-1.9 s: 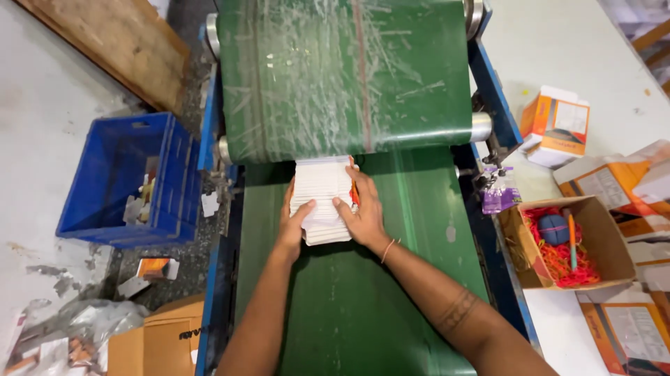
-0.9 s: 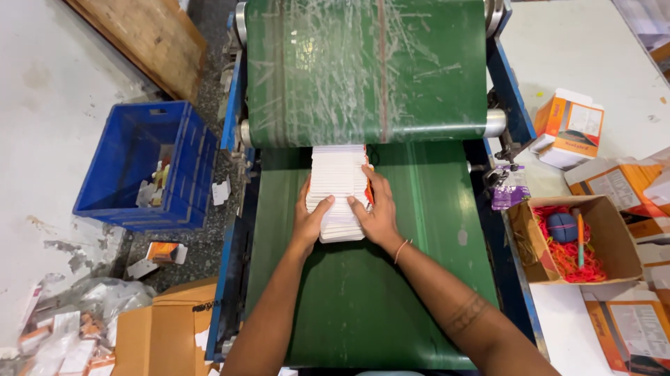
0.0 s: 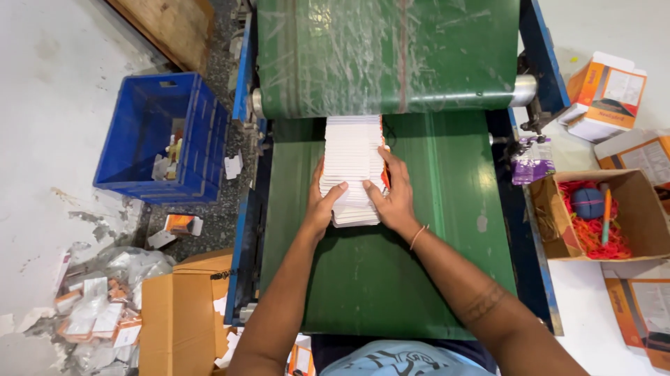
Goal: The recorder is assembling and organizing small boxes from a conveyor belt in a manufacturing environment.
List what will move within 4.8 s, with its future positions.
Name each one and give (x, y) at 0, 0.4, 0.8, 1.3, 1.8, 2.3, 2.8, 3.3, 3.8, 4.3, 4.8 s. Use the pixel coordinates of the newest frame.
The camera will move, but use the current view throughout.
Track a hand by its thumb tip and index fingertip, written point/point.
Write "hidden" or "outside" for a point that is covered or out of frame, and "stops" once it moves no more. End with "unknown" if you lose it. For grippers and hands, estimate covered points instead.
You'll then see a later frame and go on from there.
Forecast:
stack of flat orange and white cartons: (354, 174) (354, 175) (356, 176) (356, 178) (354, 171) (353, 167) (353, 168) (351, 168) (352, 168) (348, 172) (350, 198)
left hand: (345, 185)/(331, 155) (345, 190)/(330, 159) (347, 194)/(330, 161) (346, 200)/(328, 166) (336, 168)/(331, 153) (341, 165)/(328, 143) (340, 169)/(327, 147) (340, 172)/(325, 147) (343, 176)/(325, 148) (342, 178)/(323, 150) (341, 209)/(326, 176)
right hand: (367, 182)/(384, 150) (367, 185)/(384, 153) (368, 189)/(384, 156) (368, 193)/(382, 160) (368, 171)/(387, 136) (360, 166)/(376, 132) (360, 171)/(375, 137) (358, 175)/(372, 140) (360, 179)/(374, 146) (343, 148)/(343, 123) (347, 188)/(349, 151)

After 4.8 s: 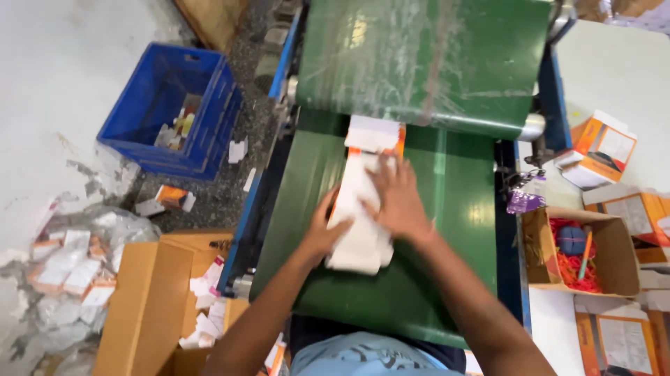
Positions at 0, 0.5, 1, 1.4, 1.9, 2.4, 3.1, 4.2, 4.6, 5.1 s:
stack of flat orange and white cartons: (361, 212) (454, 204) (468, 186) (465, 186) (469, 186) (469, 183) (466, 178) (501, 367) (506, 366) (473, 312)
left hand: (351, 221)/(342, 188) (429, 254)/(442, 209) (444, 243)/(457, 175) (444, 232)/(456, 166) (443, 232)/(446, 172) (446, 235)/(457, 170) (452, 236)/(438, 170) (562, 271)/(575, 275) (589, 270)/(587, 266) (467, 298)/(470, 293)
right hand: (361, 202)/(369, 168) (440, 245)/(492, 193) (463, 234)/(491, 176) (455, 232)/(483, 172) (455, 228)/(496, 190) (458, 227)/(489, 180) (454, 184)/(497, 166) outside/(501, 353) outside/(514, 355) (499, 340)/(475, 306)

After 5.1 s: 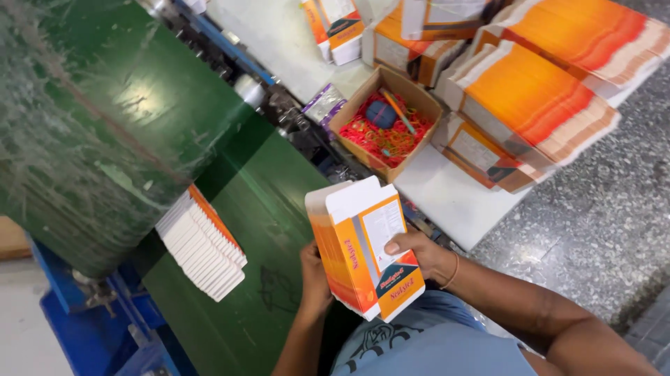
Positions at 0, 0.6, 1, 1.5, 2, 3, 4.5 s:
stack of flat orange and white cartons: (364, 249) (357, 274) (359, 256) (366, 228) (375, 197) (389, 180) (634, 50)
thin red rubber band: (365, 156) (341, 204) (322, 242) (347, 228) (388, 192) (395, 171) hidden
left hand: (348, 249)/(348, 240) (311, 298)/(322, 245) (305, 255)/(318, 242) (348, 290)/(329, 285) (289, 283)/(280, 288) (339, 235)/(352, 205) (376, 243)/(375, 230)
right hand: (394, 249)/(367, 237) (378, 296)/(351, 234) (360, 271)/(351, 219) (377, 230)/(360, 214) (395, 200)/(370, 182) (406, 228)/(416, 169) (582, 89)/(656, 29)

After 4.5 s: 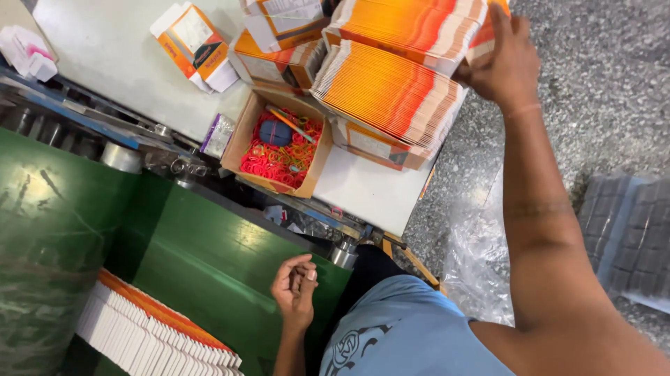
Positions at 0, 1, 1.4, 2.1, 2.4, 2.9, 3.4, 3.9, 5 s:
stack of flat orange and white cartons: (155, 334) (155, 334) (151, 341) (126, 346) (128, 343) (133, 342) stops
left hand: (311, 270)/(307, 256) outside outside/(129, 370) outside/(82, 370) outside/(89, 369) outside/(103, 368) outside/(105, 369) outside/(110, 372) outside/(115, 375)
right hand: (455, 73)/(497, 9) outside/(206, 358) (157, 367)/(134, 332) (100, 371)/(70, 346) (107, 371)/(82, 344) (117, 371)/(93, 343) (122, 372)/(98, 344) outside/(100, 351) (138, 370)/(110, 347)

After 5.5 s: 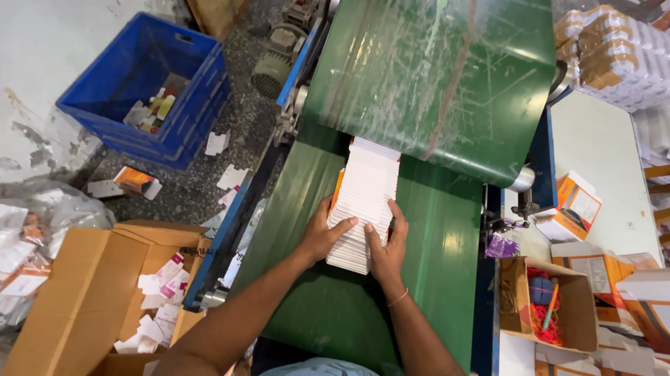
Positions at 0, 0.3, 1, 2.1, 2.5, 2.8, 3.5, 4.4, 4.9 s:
stack of flat orange and white cartons: (363, 207) (363, 209) (363, 215) (347, 233) (419, 278) (457, 215) (467, 215) (450, 225) (438, 307)
left hand: (354, 221)/(341, 197) (354, 229)/(339, 202) (352, 239)/(338, 210) (339, 249)/(327, 217) (380, 327)/(396, 278) (426, 273)/(445, 206) (442, 265)/(466, 207) (432, 269)/(428, 211) (429, 301)/(431, 283)
right hand: (368, 226)/(391, 203) (367, 232)/(390, 209) (366, 241)/(389, 218) (354, 211)/(362, 186) (405, 306)/(452, 264) (458, 265)/(512, 218) (445, 262)/(473, 216) (446, 224)/(490, 206) (456, 321)/(457, 289)

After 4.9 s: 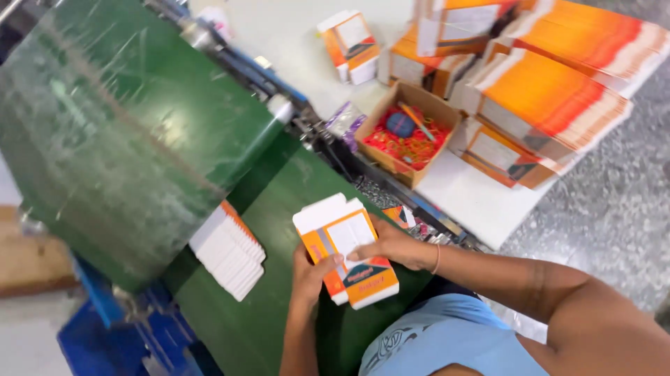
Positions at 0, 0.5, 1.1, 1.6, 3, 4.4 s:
stack of flat orange and white cartons: (347, 251) (398, 273) (410, 250) (360, 291) (334, 255) (602, 108)
thin rubber band: hidden (384, 153) hidden hidden (324, 301) hidden
left hand: (338, 256)/(333, 237) (385, 153)/(384, 148) (376, 187)/(370, 182) (341, 294)/(329, 271) (335, 313)/(319, 331) (362, 283)/(359, 267)
right hand: (354, 253)/(345, 220) (420, 276)/(396, 260) (436, 256)/(408, 237) (389, 288)/(362, 284) (346, 253)/(330, 243) (584, 153)/outside

